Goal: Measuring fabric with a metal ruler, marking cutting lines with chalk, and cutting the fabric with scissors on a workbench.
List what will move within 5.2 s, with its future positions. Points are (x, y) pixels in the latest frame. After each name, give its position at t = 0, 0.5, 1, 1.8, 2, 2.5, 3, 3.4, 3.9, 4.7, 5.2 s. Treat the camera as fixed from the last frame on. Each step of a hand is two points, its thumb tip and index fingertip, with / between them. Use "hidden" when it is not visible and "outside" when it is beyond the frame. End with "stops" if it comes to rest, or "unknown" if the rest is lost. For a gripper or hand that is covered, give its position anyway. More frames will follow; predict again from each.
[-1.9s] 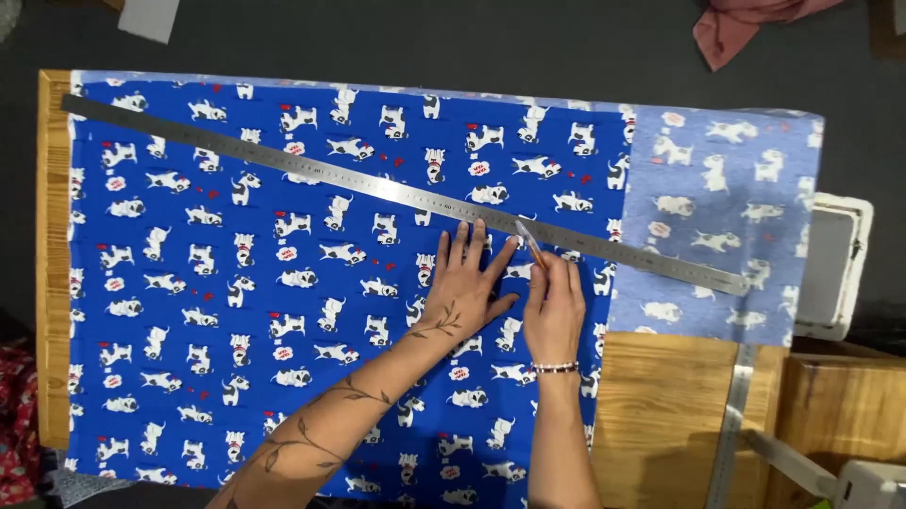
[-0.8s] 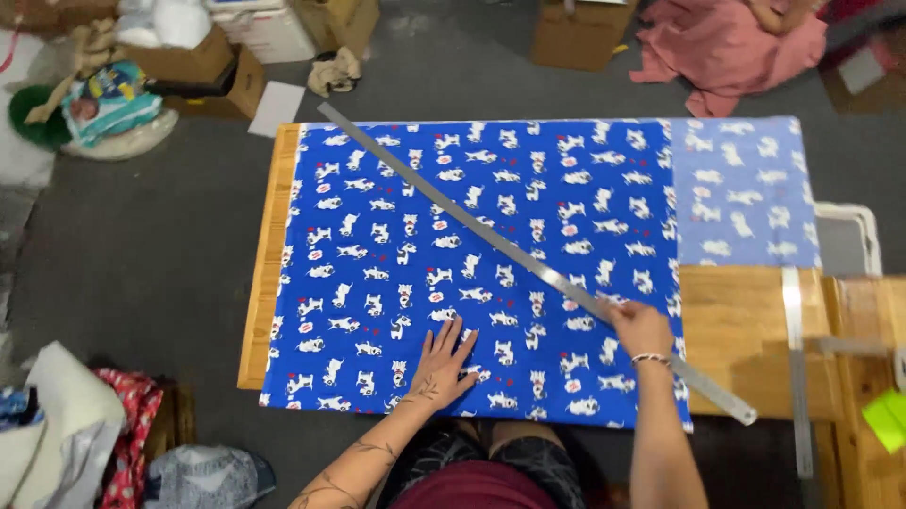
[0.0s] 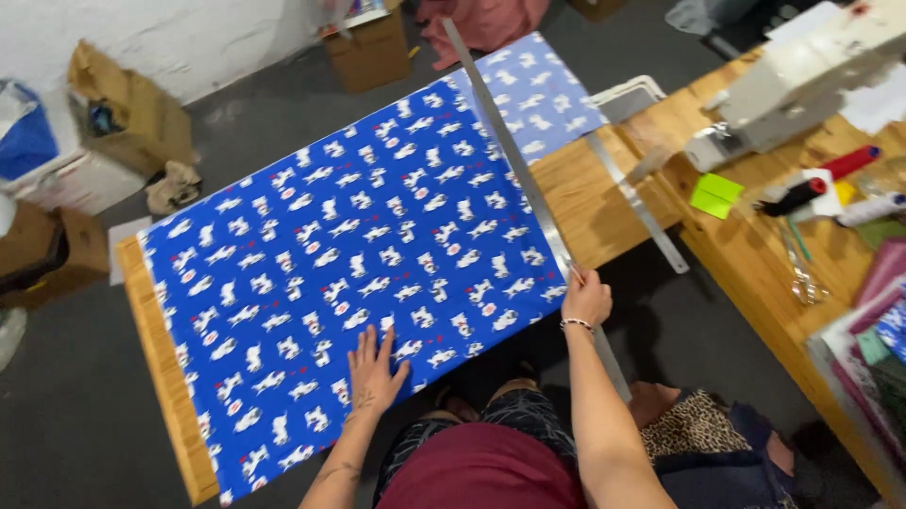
long metal ruler: (535, 198) (543, 167) (538, 144) stops
orange marking pen: (575, 274) (580, 230) (594, 208) stops
small clear plastic pin box: (648, 164) (648, 164) (648, 164) (648, 164) (648, 164) (653, 150) (448, 266) (393, 287) (359, 285) (371, 294) (354, 316)
left hand: (408, 364)/(392, 328) (419, 354)/(394, 331) (429, 358)/(399, 337) (432, 358)/(409, 334) (436, 362)/(411, 340) (465, 352)/(442, 329) (468, 286)/(449, 257) (387, 296)/(395, 288) (358, 296)/(344, 267) (361, 311)/(354, 291) (282, 282)/(270, 272)
right hand: (574, 269)/(581, 275) (589, 238)/(596, 231) (682, 240)/(686, 229) (797, 287)/(812, 291) (790, 280)/(801, 275) (631, 164)/(648, 139) (455, 272)/(444, 248) (395, 283)/(384, 278) (355, 275)/(354, 264) (409, 264)/(401, 268) (308, 249)/(306, 250)

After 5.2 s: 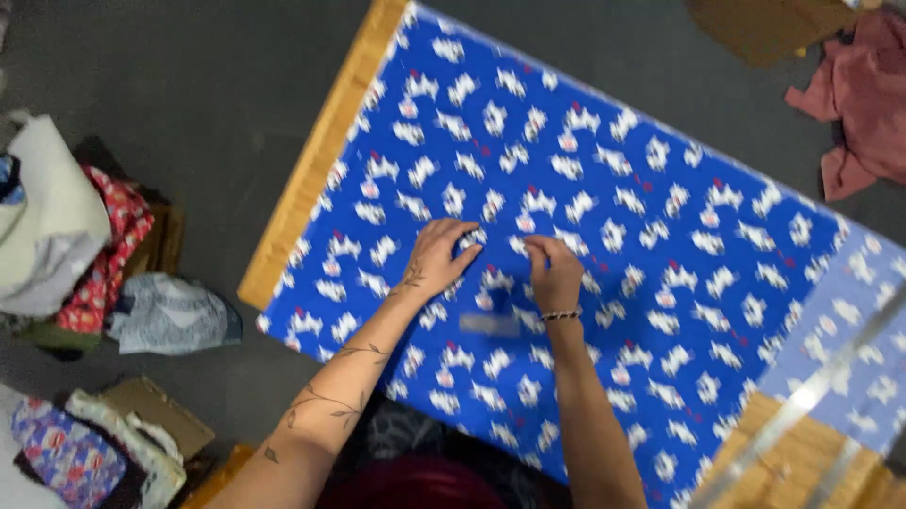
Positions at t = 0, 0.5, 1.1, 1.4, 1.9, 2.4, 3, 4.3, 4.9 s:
blue dog-print fabric: (552, 276) (552, 276) (552, 276) (552, 276) (552, 276) (515, 230) (489, 207) (487, 193) (502, 230)
left hand: (477, 249)/(479, 228) (446, 64)/(443, 39) (449, 55)/(429, 16) (449, 52)/(428, 19) (448, 61)/(421, 23) (452, 67)/(429, 29) (460, 76)/(436, 30) (541, 113)/(524, 72) (536, 121)/(523, 78)
right hand: (528, 243)/(525, 240) (457, 166)/(461, 165) (471, 65)/(467, 68) (459, 38)/(464, 40) (457, 49)/(464, 48) (465, 49)/(466, 47) (453, 39)/(458, 22) (549, 93)/(554, 92) (549, 86)/(550, 87)

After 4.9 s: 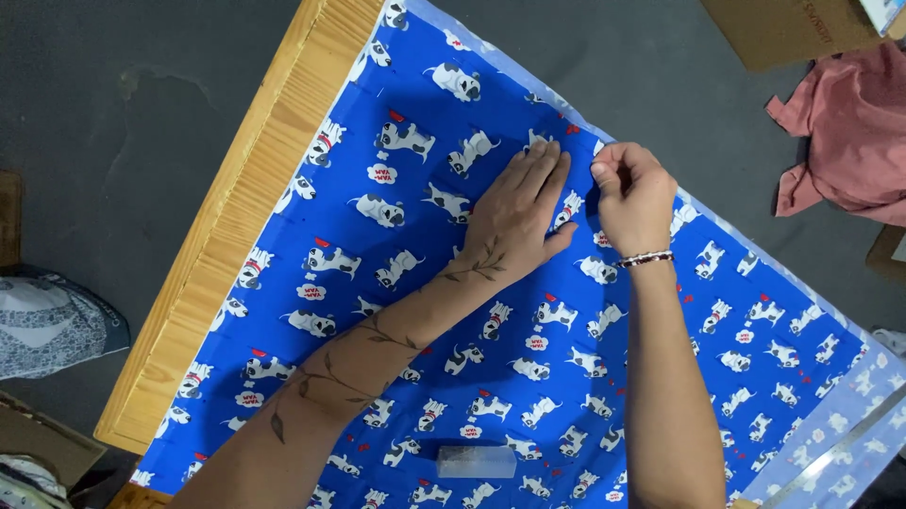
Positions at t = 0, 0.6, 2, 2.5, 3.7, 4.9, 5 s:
blue dog-print fabric: (495, 325) (486, 331) (486, 331) (486, 331) (481, 327) (471, 309) (471, 309)
left hand: (577, 222)/(572, 158) (538, 173)/(549, 136) (690, 316)/(689, 248) (709, 300)/(696, 248) (703, 299)/(701, 250) (697, 301)/(710, 249) (689, 302)/(714, 252)
right hand: (600, 162)/(601, 164) (559, 202)/(579, 198) (717, 264)/(727, 267) (700, 249)/(701, 245) (699, 247)/(696, 239) (594, 289)/(603, 275) (673, 294)/(686, 286)

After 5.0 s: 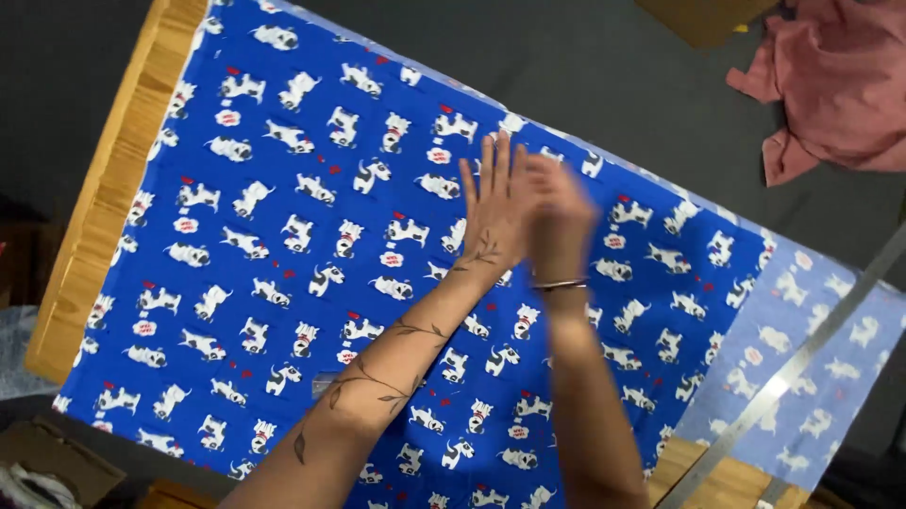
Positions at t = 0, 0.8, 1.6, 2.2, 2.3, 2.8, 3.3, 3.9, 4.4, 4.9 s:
small clear plastic pin box: (326, 383) (326, 383) (326, 383) (326, 383) (326, 383) (326, 383) (326, 383) (326, 383) (326, 383) (384, 376)
blue dog-print fabric: (396, 283) (396, 283) (396, 283) (418, 288) (418, 294) (444, 308) stops
left hand: (539, 208)/(525, 145) (644, 266)/(634, 201) (642, 271)/(621, 195) (651, 255)/(610, 185) (649, 246)/(614, 187) (633, 263)/(627, 200) (649, 286)/(656, 228) (666, 314)/(679, 247) (523, 428)/(528, 383) (400, 407)/(415, 370)
right hand: (518, 202)/(524, 189) (646, 206)/(646, 205) (645, 206)/(641, 201) (637, 200)/(635, 193) (634, 199)/(633, 193) (620, 189)/(640, 186) (599, 438)/(593, 423) outside outside (482, 437)/(478, 421)

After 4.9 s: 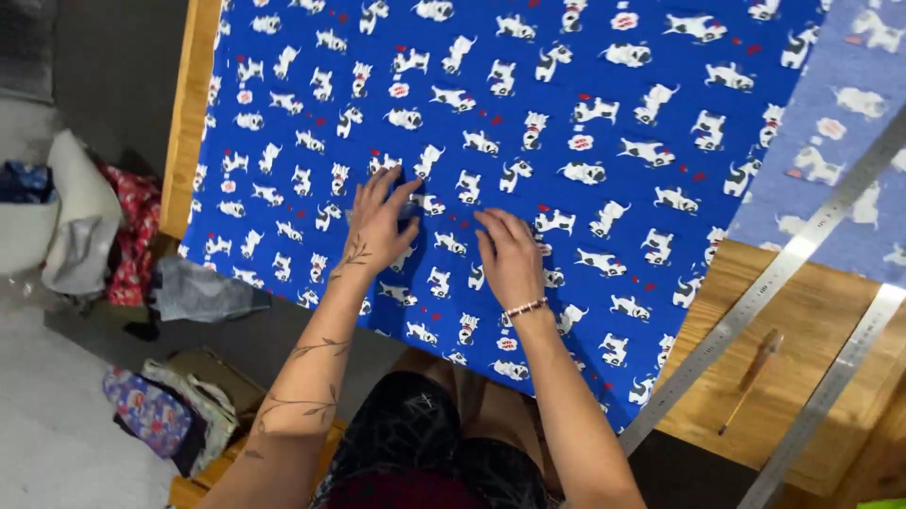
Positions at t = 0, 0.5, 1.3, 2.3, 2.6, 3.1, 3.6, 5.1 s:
blue dog-print fabric: (474, 163) (474, 163) (474, 163) (474, 163) (474, 163) (474, 163) (450, 146) (439, 156)
left hand: (414, 222)/(421, 182) (424, 218)/(421, 193) (745, 59)/(746, 3) (773, 82)/outside (776, 86)/outside (778, 89)/outside (773, 84)/outside (627, 394)/(650, 361)
right hand: (481, 228)/(476, 213) (492, 211)/(508, 209) outside outside outside outside outside outside

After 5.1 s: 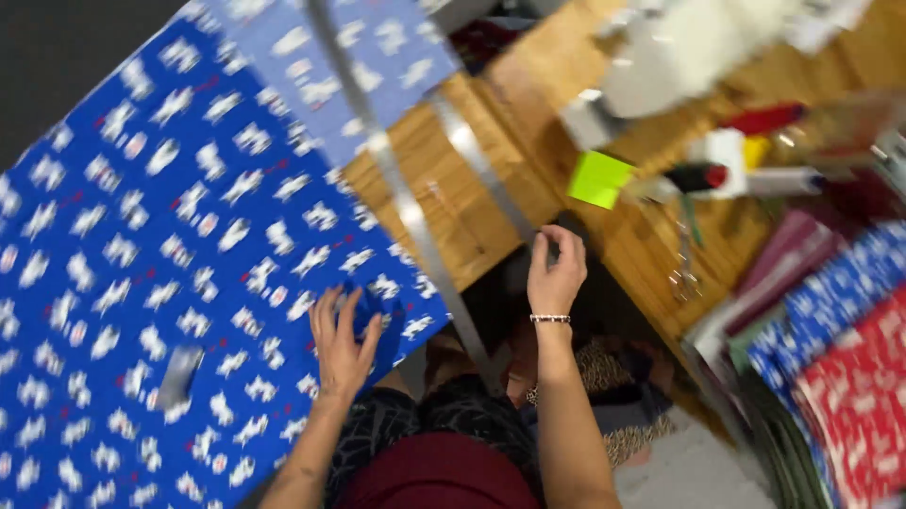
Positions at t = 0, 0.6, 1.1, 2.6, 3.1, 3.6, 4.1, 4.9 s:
silver scissors: (684, 262) (680, 257) (489, 324) outside outside outside outside outside
blue dog-print fabric: (177, 283) (177, 283) (177, 283) (177, 283) (177, 283) (177, 283) (177, 283) outside
left hand: (378, 317)/(359, 289) (419, 298)/(412, 274) (356, 401)/(356, 370) outside outside outside outside outside
right hand: (543, 236)/(546, 229) (673, 289)/(683, 282) (488, 342)/(489, 346) outside outside outside outside outside

